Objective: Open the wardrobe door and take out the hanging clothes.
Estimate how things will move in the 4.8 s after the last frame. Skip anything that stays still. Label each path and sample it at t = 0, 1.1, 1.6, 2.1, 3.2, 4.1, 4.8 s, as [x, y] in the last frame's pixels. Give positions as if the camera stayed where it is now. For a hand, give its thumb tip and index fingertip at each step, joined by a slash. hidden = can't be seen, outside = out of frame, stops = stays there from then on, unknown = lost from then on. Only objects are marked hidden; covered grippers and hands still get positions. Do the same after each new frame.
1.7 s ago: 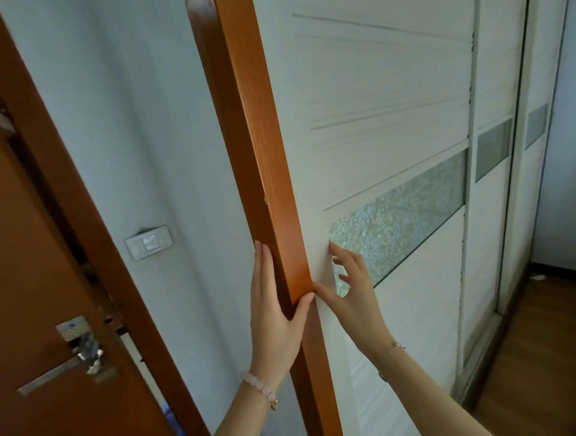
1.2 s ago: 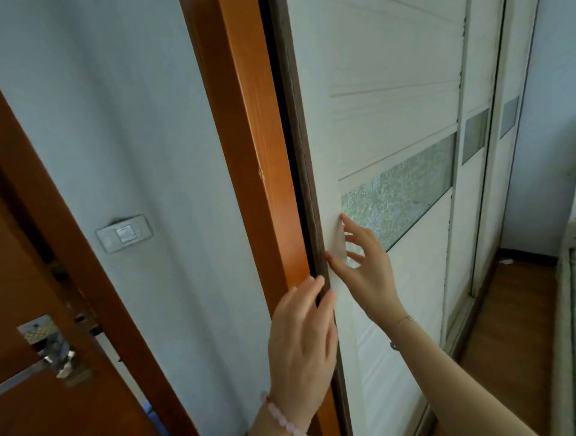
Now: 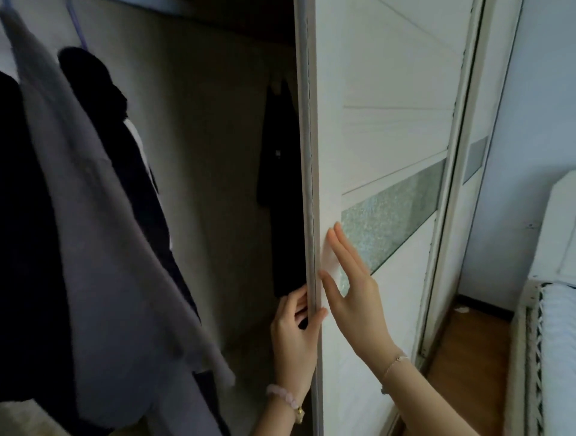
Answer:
white sliding wardrobe door: [389, 220] [419, 185] [380, 140] hidden hidden hidden hidden
black logo T-shirt on blue hanger: [284, 189] [284, 189] [284, 189] [280, 182] [277, 157] [282, 247] outside
black drawstring pants on purple hanger: [131, 175] [131, 175] [131, 175] [177, 188] [158, 158] [214, 254] outside
left hand: [332, 307]/[320, 286] [386, 255]/[380, 247] [280, 160]/[278, 149] [101, 83]/[71, 70] [86, 78]/[100, 72] [177, 216]/[191, 194] outside
right hand: [320, 271]/[328, 228] [383, 221]/[385, 193] [289, 120]/[294, 97] [262, 92]/[259, 89] [265, 65]/[256, 52] [291, 206]/[268, 185] [349, 422]/outside

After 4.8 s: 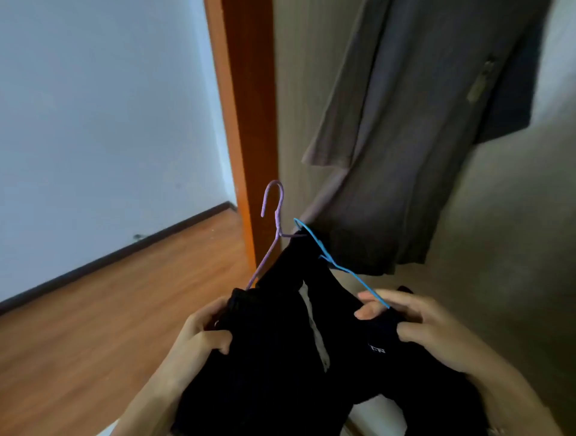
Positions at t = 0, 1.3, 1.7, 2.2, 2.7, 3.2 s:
black logo T-shirt on blue hanger: [396, 369] [68, 261] outside outside outside hidden
black drawstring pants on purple hanger: [261, 364] outside outside outside outside hidden
left hand: [224, 348]/[248, 310] outside outside outside unknown
right hand: [393, 337]/[348, 299] [1, 212]/outside outside outside unknown

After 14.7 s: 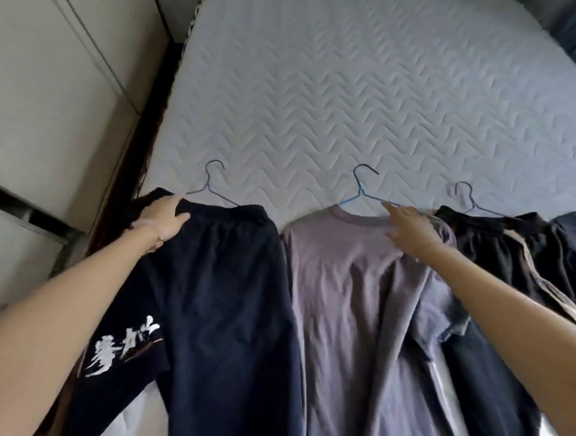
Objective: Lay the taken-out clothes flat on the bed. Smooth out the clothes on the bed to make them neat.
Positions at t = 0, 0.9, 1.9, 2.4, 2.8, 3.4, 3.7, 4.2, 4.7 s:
grey T-shirt on blue hanger: [364, 324] [367, 352] [375, 343] [376, 339] [394, 345] [392, 341] [395, 341] [398, 335] [402, 355]
navy printed shorts on purple hanger: [203, 315] [195, 301] stops
left hand: [187, 215]/[180, 199] outside [379, 385]/[362, 373] [453, 393]/[426, 384] [473, 422]/[477, 419] [510, 414]/[505, 402] [490, 430]/[496, 419] outside outside
right hand: [388, 234]/[384, 204] outside/[450, 435] [457, 320]/[457, 317] [478, 319]/[475, 319] [532, 286]/[535, 279] [533, 297]/[532, 294] [534, 321]/[528, 314] [526, 435]/[522, 431] outside

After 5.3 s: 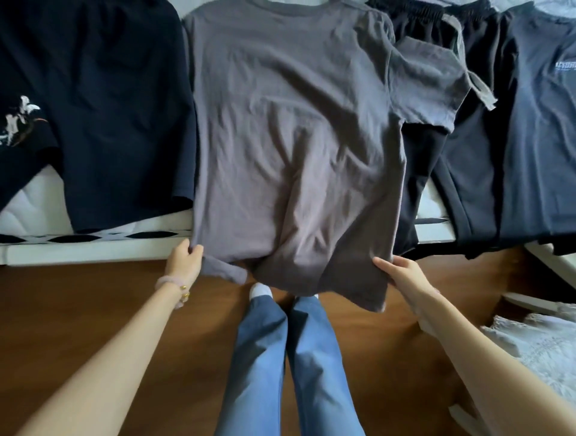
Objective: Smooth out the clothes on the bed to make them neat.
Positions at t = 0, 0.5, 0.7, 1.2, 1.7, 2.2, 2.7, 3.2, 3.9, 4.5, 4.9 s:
grey T-shirt on blue hanger: [297, 144] [308, 156] [313, 162] [316, 159] [245, 119] stops
navy printed shorts on purple hanger: [95, 108] [95, 108] [95, 108] [95, 108] [119, 113] [124, 112] [121, 109] [98, 102] [113, 107] [108, 108] [109, 114]
left hand: [195, 246]/[197, 253] [175, 269]/[179, 272] [202, 280]/[191, 282] [179, 278]/[173, 276] outside [20, 182]/[6, 163] [68, 137]/[49, 134] outside outside outside outside
right hand: [375, 259]/[370, 261] [457, 254]/[454, 267] [458, 255]/[455, 261] [410, 250]/[424, 247] [177, 200]/[203, 206] [190, 181]/[195, 189] [192, 182]/[196, 187] [221, 168]/[225, 181] [150, 186]/[175, 195] [111, 216]/[114, 221] [120, 242]/[121, 242]

